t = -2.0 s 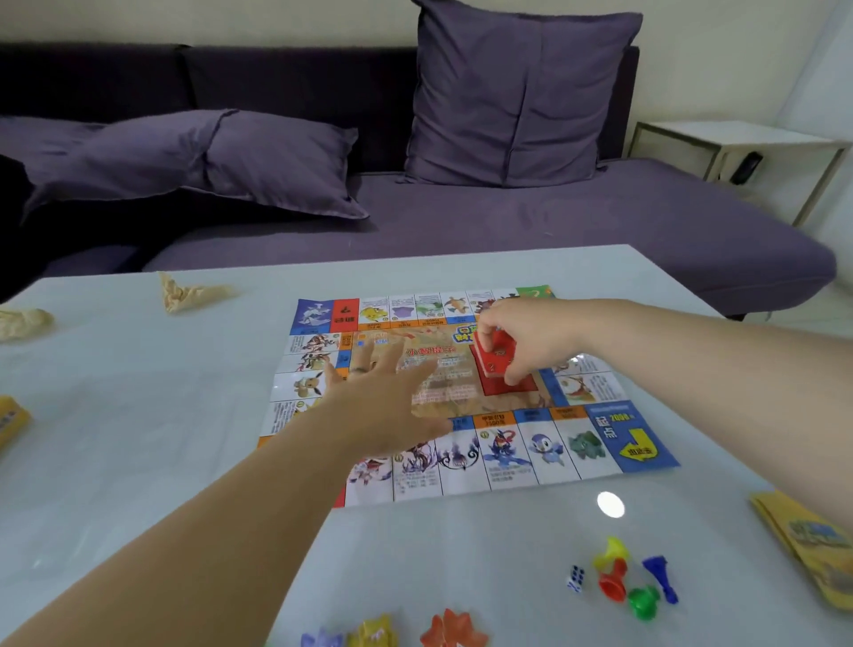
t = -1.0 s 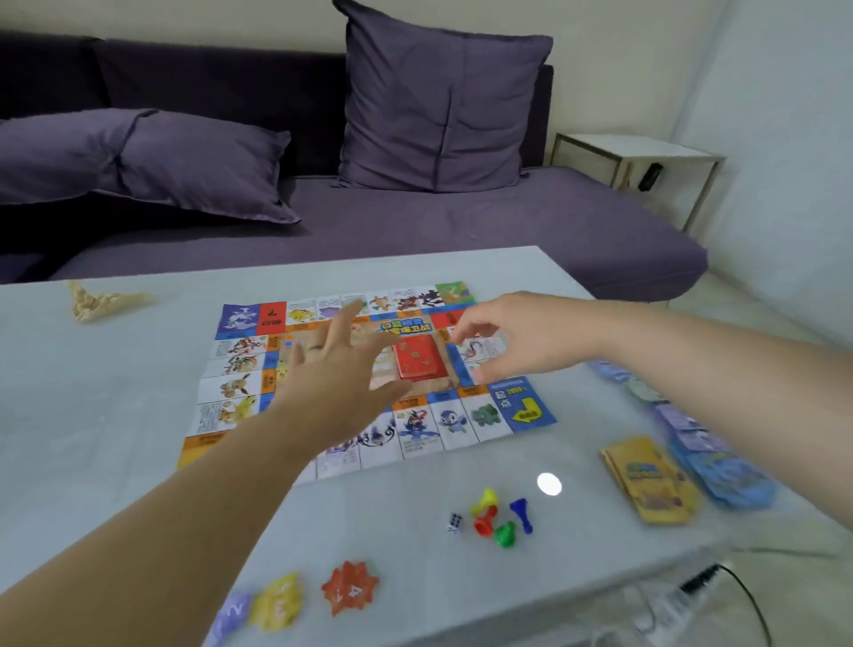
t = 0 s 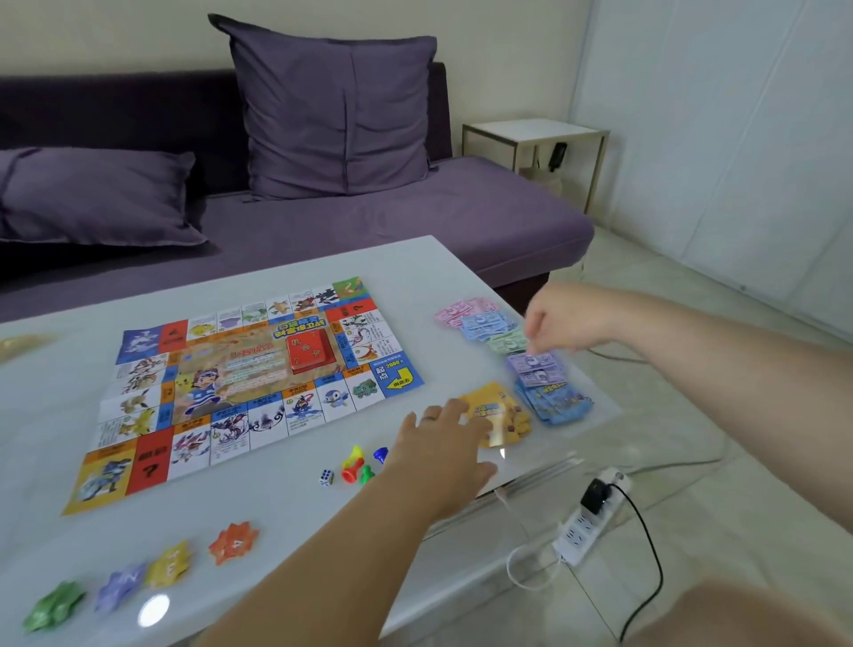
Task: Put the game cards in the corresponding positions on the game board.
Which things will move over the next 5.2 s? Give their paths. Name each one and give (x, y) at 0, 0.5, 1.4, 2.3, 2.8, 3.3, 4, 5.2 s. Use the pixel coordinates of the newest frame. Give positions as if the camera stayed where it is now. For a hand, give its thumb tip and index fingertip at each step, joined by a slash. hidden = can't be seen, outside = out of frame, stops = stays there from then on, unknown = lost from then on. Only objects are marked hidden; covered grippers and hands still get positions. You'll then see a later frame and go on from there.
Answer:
stack of blue-backed cards: (556, 402) (556, 402) (558, 414) (553, 411) (584, 394) (502, 386) (486, 414) hidden
stack of yellow property cards: (497, 412) (497, 412) (497, 412) (497, 412) (497, 412) (497, 412) hidden (327, 422)
left hand: (493, 455)/(492, 412) (541, 420)/(542, 395) (545, 415)/(538, 395) (531, 397)/(545, 385) (525, 402)/(544, 375) (461, 386)/(459, 361) (473, 431)/(472, 403) (323, 381)/(342, 362)
right hand: (527, 347)/(538, 339) (565, 386)/(595, 388) (554, 399)/(564, 396) (554, 396)/(556, 392) (585, 391)/(591, 389) (505, 383)/(517, 391) (478, 416)/(496, 413) (312, 480)/(311, 339)

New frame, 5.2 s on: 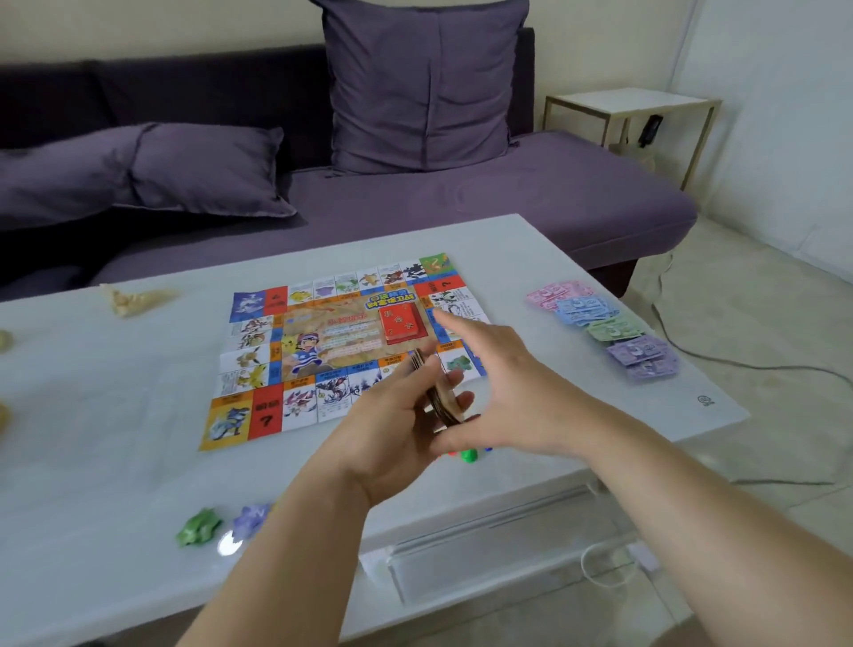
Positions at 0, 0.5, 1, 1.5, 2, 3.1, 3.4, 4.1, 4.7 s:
stack of yellow property cards: (437, 394) (367, 393) (380, 374) (386, 357) (323, 378) (442, 382) (446, 383) (416, 412) (384, 420)
bunch of colored pawns and die: (469, 454) (469, 454) (469, 454) (469, 454) (446, 445) (584, 393) (590, 395) (596, 405) (596, 405)
left hand: (441, 353)/(454, 336) (408, 387)/(422, 373) (389, 348)/(420, 331) (379, 327)/(418, 315) (312, 352)/(334, 333) (433, 359)/(451, 349) (440, 361)/(457, 348) (430, 396)/(459, 396) (391, 405)/(419, 397)
right hand: (429, 448)/(428, 310) (350, 457)/(320, 359) (357, 425)/(336, 313) (379, 406)/(359, 307) (402, 454)/(410, 424) (567, 389)/(576, 382) (562, 385)/(580, 370) (386, 480)/(374, 355) (375, 467)/(336, 372)

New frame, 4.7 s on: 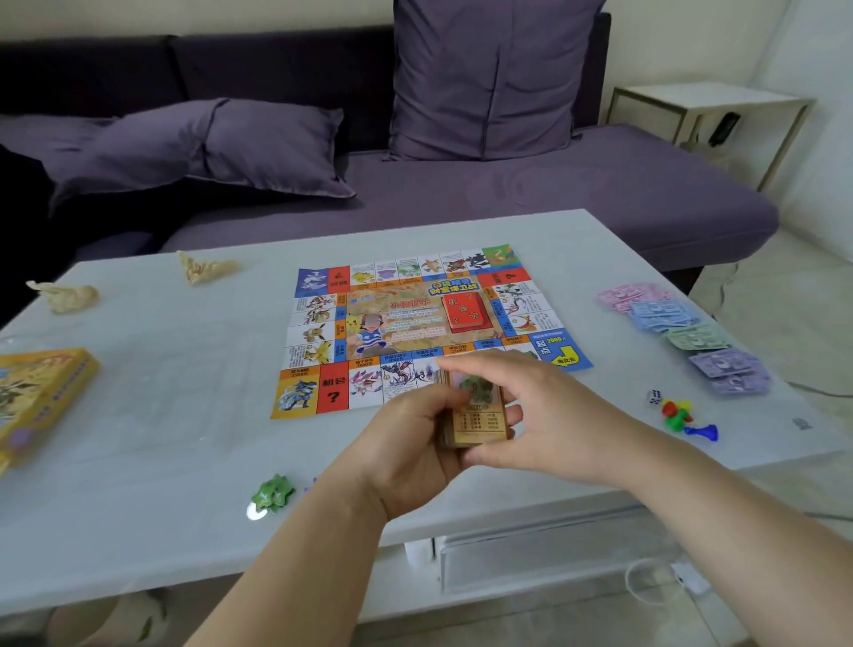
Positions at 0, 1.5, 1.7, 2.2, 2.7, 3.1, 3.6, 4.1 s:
stack of yellow property cards: (473, 408) (449, 402) (449, 404) (481, 419) (457, 426) (310, 386) (246, 371) (242, 371)
card with green creature: (477, 408) (552, 402) (553, 402) hidden hidden hidden (554, 409) (554, 409)
card with pink creature: hidden (452, 400) (451, 402) (503, 416) (495, 424) (458, 406) (359, 431) (354, 438)
card with purple blob creature: hidden hidden hidden hidden (457, 421) (310, 383) (246, 368) (241, 369)
left hand: (475, 394)/(507, 388) (459, 385)/(461, 364) (460, 386)/(462, 365) (515, 401)/(516, 376) (491, 413)/(493, 394) (326, 365)/(322, 348) (254, 346)/(244, 329) (254, 344)/(244, 327)
right hand: (458, 455)/(427, 355) (575, 417)/(540, 408) (567, 412)/(537, 406) (500, 387)/(511, 398) (483, 402)/(487, 412) (451, 386)/(459, 372) (354, 410)/(375, 401) (349, 411)/(371, 402)

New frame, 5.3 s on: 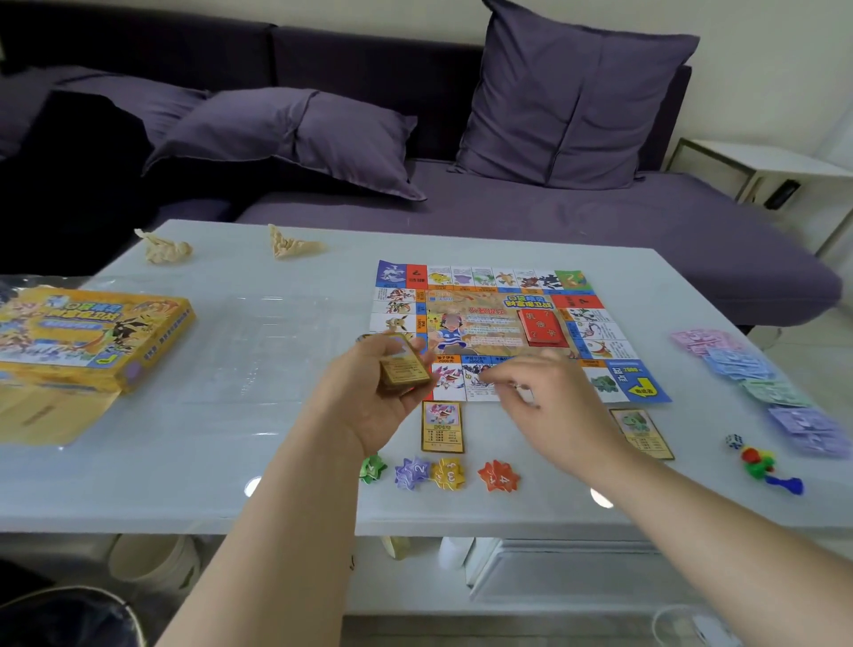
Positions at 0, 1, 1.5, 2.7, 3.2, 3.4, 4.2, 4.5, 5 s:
stack of yellow property cards: (399, 364) (474, 392) (419, 315) (393, 250) (399, 256) (418, 253) (498, 422) (459, 393) (457, 389)
card with purple blob creature: (400, 362) (518, 388) (480, 302) (457, 255) stops
card with blue and red creature: hidden (477, 387) (420, 313) (393, 248) (399, 253) (419, 251) (529, 416) (503, 393) (510, 388)
left hand: (409, 345)/(419, 334) (498, 386)/(504, 378) (450, 308)/(441, 303) (403, 242)/(406, 242) (402, 241)/(408, 242) (422, 254)/(430, 246) (529, 412)/(533, 397) (497, 387)/(490, 374) (498, 397)/(484, 382)
right hand: (495, 380)/(474, 375) (521, 377)/(518, 388) (489, 301)/(465, 274) (470, 251)/(463, 253) (479, 243)/(456, 237) (464, 234)/(448, 234) (521, 399)/(542, 418) (502, 379)/(497, 377) (517, 386)/(522, 365)

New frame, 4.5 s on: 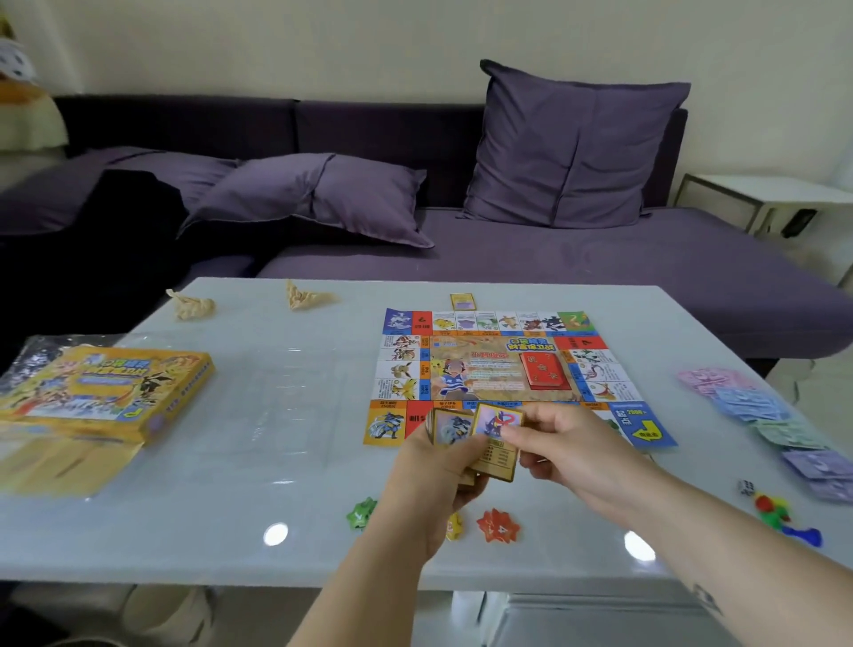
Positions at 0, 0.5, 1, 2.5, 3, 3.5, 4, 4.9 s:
stack of yellow property cards: (452, 443) (450, 438) (504, 460) (442, 428) (549, 462) (537, 468) (436, 464) (270, 422)
card with blue and red creature: (494, 442) (502, 437) (565, 469) (560, 480) hidden hidden hidden (563, 481)
card with blue wolf creature: (453, 438) (452, 435) (511, 456) (448, 425) (572, 459) (574, 469) (475, 473) (369, 476)
card with pale green creature: hidden hidden hidden hidden hidden hidden (436, 455) (270, 418)
left hand: (488, 436)/(481, 423) (490, 446)/(476, 430) (543, 468)/(526, 454) (449, 415)/(461, 404) (576, 456)/(584, 443) (573, 460)/(569, 452) (476, 462)/(466, 451) (298, 411)/(291, 405)
right hand: (494, 428)/(489, 426) (509, 435)/(514, 413) (576, 468)/(583, 462) (580, 493)/(526, 461) (573, 444)/(579, 456) (567, 449)/(581, 478) (486, 464)/(484, 437) (387, 455)/(382, 444)

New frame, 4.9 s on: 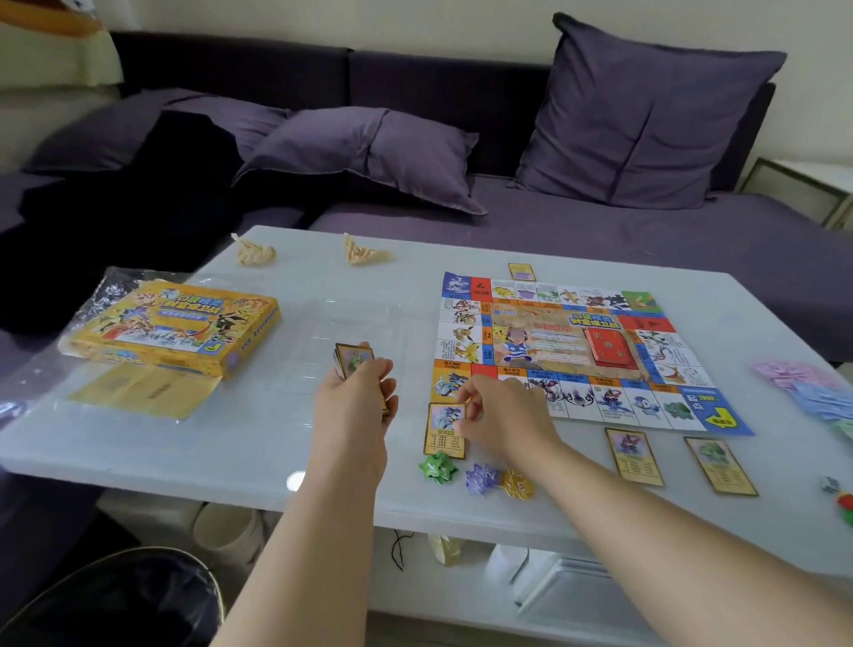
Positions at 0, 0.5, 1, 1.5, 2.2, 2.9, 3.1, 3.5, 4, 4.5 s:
stack of yellow property cards: (357, 367) (359, 368) (384, 383) (516, 421) (550, 461) (553, 336) (546, 303) (509, 240) hidden hidden
card with pale green creature: (357, 363) (359, 364) (384, 380) (529, 417) (579, 462) (600, 357) (584, 339) (567, 255) (552, 272) (541, 275)
left hand: (383, 359)/(379, 352) (387, 360)/(383, 355) (387, 363)/(393, 349) (540, 428)/(547, 398) (581, 462)/(591, 448) (584, 340)/(573, 333) (570, 311)/(558, 312) (509, 246)/(521, 237) (505, 272)/(531, 265) (503, 274)/(530, 269)
right hand: (457, 412)/(454, 401) (472, 419)/(436, 415) (481, 413)/(444, 404) (537, 392)/(544, 412) (578, 448)/(603, 477) (599, 355)/(605, 331) (591, 339)/(586, 334) (570, 261)/(568, 256) (552, 272)/(549, 273) (548, 269)/(534, 269)

